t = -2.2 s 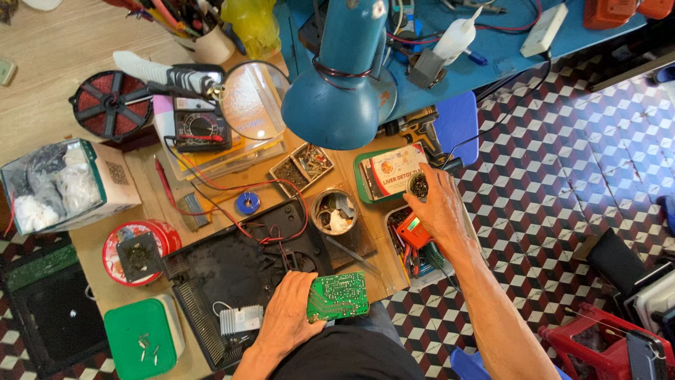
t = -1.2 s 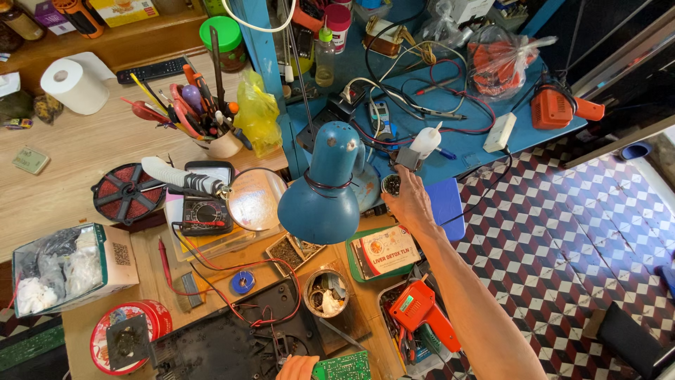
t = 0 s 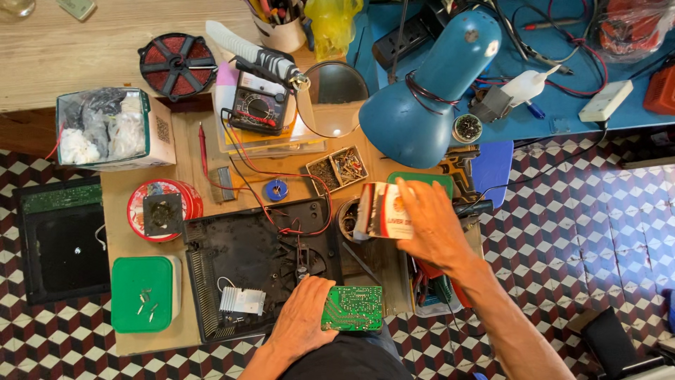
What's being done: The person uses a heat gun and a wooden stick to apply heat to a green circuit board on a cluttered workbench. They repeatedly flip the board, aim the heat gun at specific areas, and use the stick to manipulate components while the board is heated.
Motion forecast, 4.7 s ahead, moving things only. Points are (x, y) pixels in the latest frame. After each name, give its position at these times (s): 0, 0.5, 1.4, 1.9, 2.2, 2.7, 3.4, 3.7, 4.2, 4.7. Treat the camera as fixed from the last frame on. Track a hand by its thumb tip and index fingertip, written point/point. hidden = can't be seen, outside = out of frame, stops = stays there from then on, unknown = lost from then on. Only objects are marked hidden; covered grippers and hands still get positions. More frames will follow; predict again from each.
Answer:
white and red Liver Detox box: (386, 211) (354, 218) (342, 226) (306, 242) (297, 258) (316, 263) (336, 258) stops
green and yellow circuit board: (348, 308) (340, 310) (333, 323) (313, 332) (306, 337) (320, 323) (382, 214) stops
left hand: (334, 332)/(331, 282) (326, 330)/(322, 284) (319, 341)/(310, 298) (304, 356)/(289, 309) (298, 359)/(281, 315) (306, 347)/(299, 295) (367, 236)/(361, 187) (363, 238)/(362, 187) (367, 239)/(343, 174) (329, 212)/(344, 207)
right hand: (403, 237)/(403, 181) (368, 249)/(360, 192) (346, 257)/(350, 202) (293, 263)/(271, 233) (310, 280)/(287, 232) (328, 262)/(337, 231) (409, 239)/(400, 248) (412, 238)/(404, 227) (412, 233)/(401, 229) (410, 237)/(399, 231)

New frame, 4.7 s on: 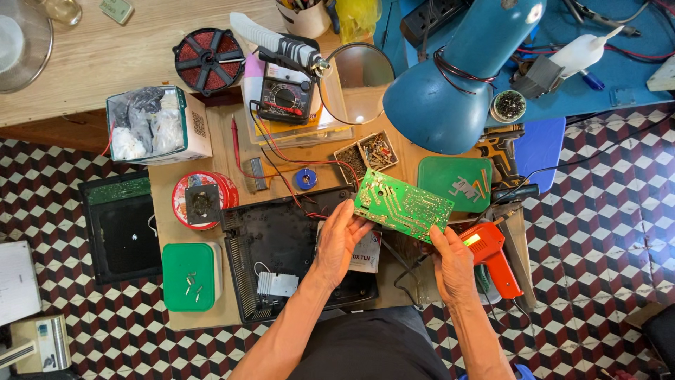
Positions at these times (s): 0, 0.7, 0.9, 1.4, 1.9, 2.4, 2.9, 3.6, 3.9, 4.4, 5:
green and yellow circuit board: (403, 207) (402, 209) (403, 208) (407, 207) (410, 207) (412, 207) (408, 208) (393, 212) (396, 215) (394, 213) (380, 221)
left hand: (348, 204)/(365, 199) (345, 202)/(368, 193) (350, 203)/(370, 192) (351, 201)/(372, 191) (357, 205)/(361, 188) (370, 215)/(367, 188) (368, 214)/(363, 191) (354, 208)/(355, 192) (367, 209)/(355, 198) (374, 194)/(353, 193) (358, 180)/(346, 209)
right hand: (436, 230)/(424, 222) (432, 235)/(419, 228) (431, 234)/(417, 232) (437, 234)/(423, 224) (439, 235)/(432, 223) (440, 236)/(432, 223) (436, 237)/(427, 226) (434, 238)/(424, 233) (438, 227)/(415, 229) (433, 225)/(410, 241) (413, 223)/(409, 235)

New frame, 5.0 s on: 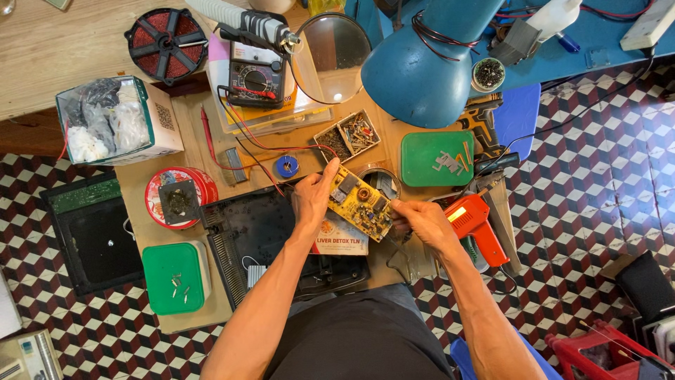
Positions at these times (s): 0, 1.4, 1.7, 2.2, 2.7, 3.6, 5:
left hand: (335, 163)/(326, 194) (335, 164)/(328, 194) (336, 163)/(324, 193) (338, 160)/(323, 189) (336, 160)/(322, 190) (344, 166)/(334, 197) (349, 185)/(339, 188)
right hand: (396, 202)/(392, 214) (378, 211)/(399, 201) (381, 208)/(394, 210) (380, 208)/(388, 209) (383, 205)/(390, 206) (390, 209)/(389, 216) (393, 221)/(392, 220)

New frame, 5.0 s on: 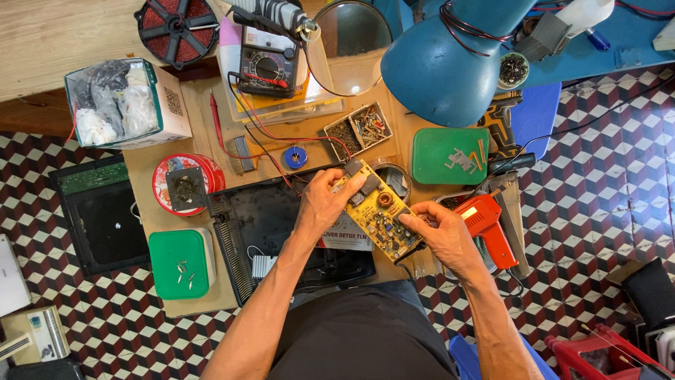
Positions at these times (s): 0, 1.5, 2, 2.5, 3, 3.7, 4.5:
green and yellow circuit board: (379, 210) (380, 208) (380, 207) (383, 206) (382, 198) (382, 197) (400, 182)
left hand: (361, 180)/(350, 182) (332, 164)/(348, 166) (333, 167)/(350, 166) (333, 169)/(348, 166) (334, 184)/(341, 161) (342, 182)/(337, 166) (361, 170)/(357, 154)
right hand: (404, 219)/(404, 217) (407, 217)/(402, 216) (407, 218)/(405, 216) (409, 216)/(407, 218) (405, 218)/(406, 214) (407, 216)/(403, 210) (424, 214)/(425, 199)

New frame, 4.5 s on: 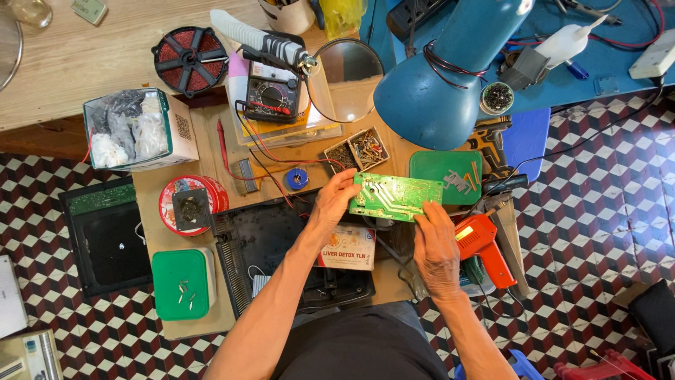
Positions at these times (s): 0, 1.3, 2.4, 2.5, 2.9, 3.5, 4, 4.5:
green and yellow circuit board: (395, 197) (407, 210) (397, 215) (389, 212) (390, 211) (382, 204) (376, 202) (383, 207)
left hand: (358, 186)/(355, 172) (371, 193)/(373, 172) (365, 189)/(363, 178) (364, 181)/(363, 167) (368, 201)/(353, 187) (309, 224)/(303, 212) (316, 248)/(310, 241) (321, 246)/(310, 236)
right hand: (419, 228)/(419, 214) (410, 253)/(421, 234) (419, 238)/(415, 229) (408, 238)/(403, 231) (416, 230)/(409, 223) (370, 232)/(407, 191) (363, 221)/(402, 181) (372, 225)/(410, 185)

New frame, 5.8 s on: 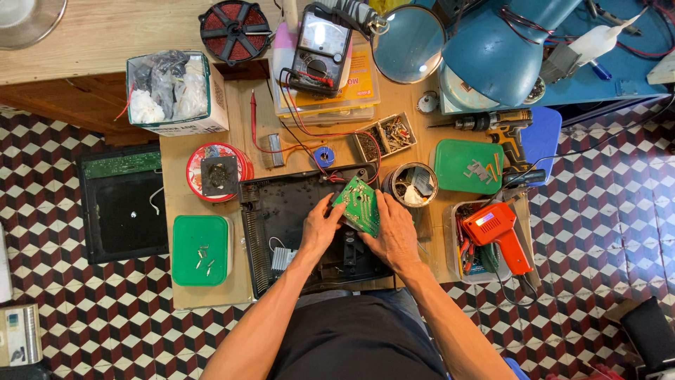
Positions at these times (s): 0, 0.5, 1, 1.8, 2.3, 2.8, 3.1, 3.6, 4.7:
green and yellow circuit board: (360, 207) (376, 218) (394, 216) stops
left hand: (342, 205)/(332, 194) (345, 209)/(331, 201) (325, 234)/(321, 214) (661, 291)/(605, 238) (605, 171)/(588, 157) (576, 124)/(582, 99) (562, 83)/(549, 73) outside outside
right hand: (363, 237)/(380, 191) (402, 260)/(423, 237) (452, 321)/(445, 320) (616, 294)/(592, 272) (627, 173)/(620, 152) (625, 105)/(595, 85) outside outside outside

